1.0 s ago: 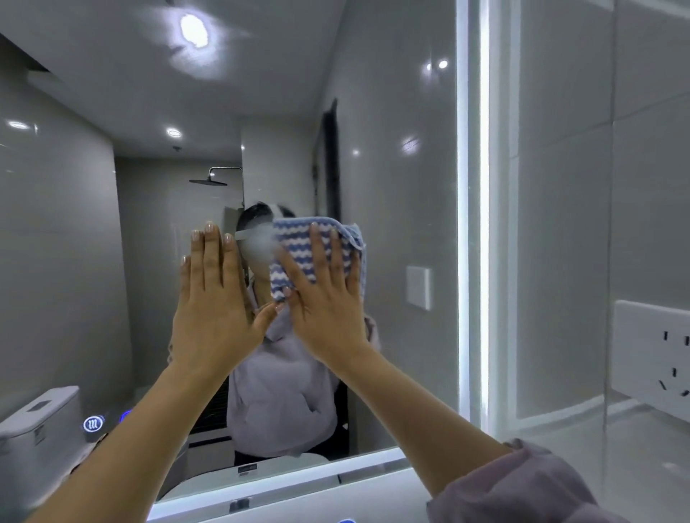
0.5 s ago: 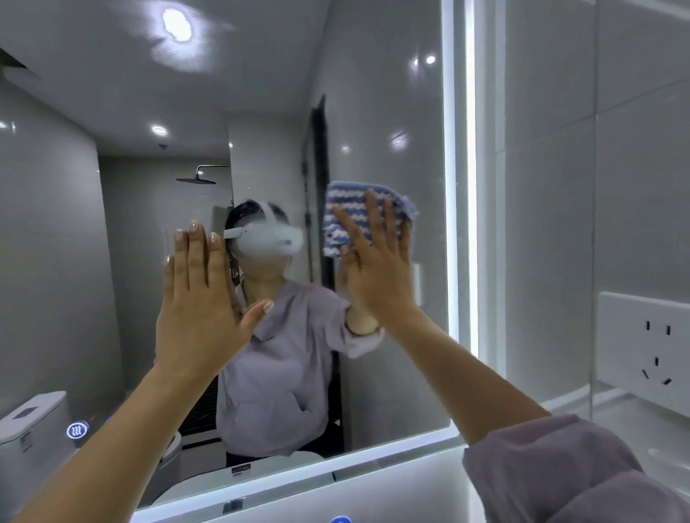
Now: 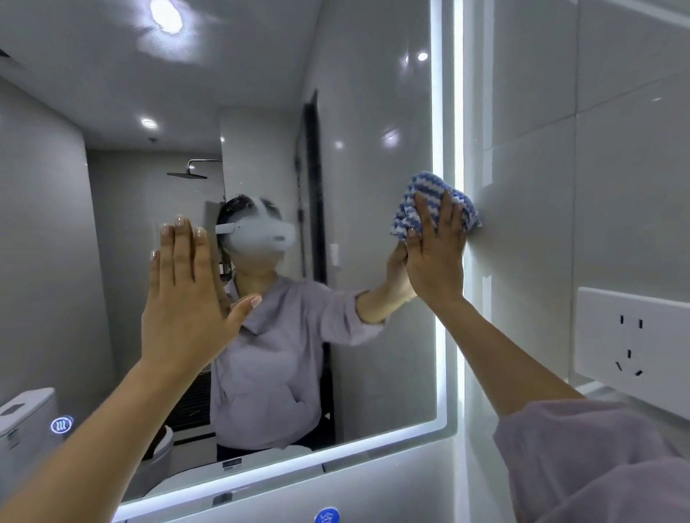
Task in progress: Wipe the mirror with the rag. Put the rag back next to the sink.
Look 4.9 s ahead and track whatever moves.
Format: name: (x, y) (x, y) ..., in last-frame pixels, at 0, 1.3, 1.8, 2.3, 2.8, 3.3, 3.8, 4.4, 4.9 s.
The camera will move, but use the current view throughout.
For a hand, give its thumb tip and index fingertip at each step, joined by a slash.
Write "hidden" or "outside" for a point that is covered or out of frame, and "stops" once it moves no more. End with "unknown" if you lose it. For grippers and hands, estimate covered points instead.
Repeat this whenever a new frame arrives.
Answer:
blue and white zigzag rag: (434, 208) hidden (343, 377) (314, 402) (435, 373) (374, 387) outside outside outside
left hand: (259, 294)/(193, 226) (258, 294)/(192, 225) (258, 295)/(193, 226) (258, 293)/(191, 224) (259, 292)/(194, 225) (248, 299)/(192, 229) outside/(196, 453) outside unknown

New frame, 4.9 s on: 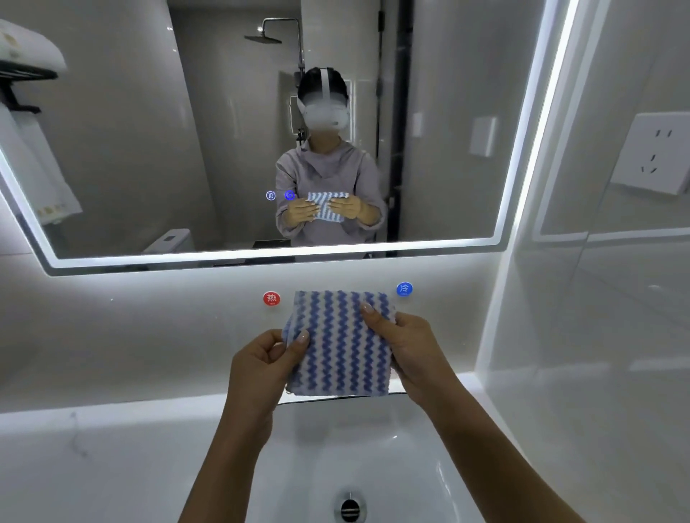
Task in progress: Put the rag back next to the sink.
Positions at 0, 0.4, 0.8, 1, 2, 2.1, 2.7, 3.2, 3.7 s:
blue and white zigzag rag: (340, 343) (341, 353) (372, 371) (406, 378) (469, 391) (471, 395) (460, 407) stops
left hand: (306, 337)/(306, 339) (326, 354)/(322, 329) (351, 368)/(342, 356) (378, 372)/(373, 360) (451, 392)/(445, 382) (452, 391)/(448, 384) (445, 407)/(439, 403) (453, 406)/(436, 385) (459, 414)/(438, 397)
right hand: (363, 310)/(354, 321) (365, 327)/(349, 328) (403, 355)/(393, 348) (433, 357)/(421, 354) (479, 380)/(476, 378) (478, 386)/(475, 384) (474, 401)/(470, 396) (466, 398)/(467, 381) (465, 405)/(466, 389)

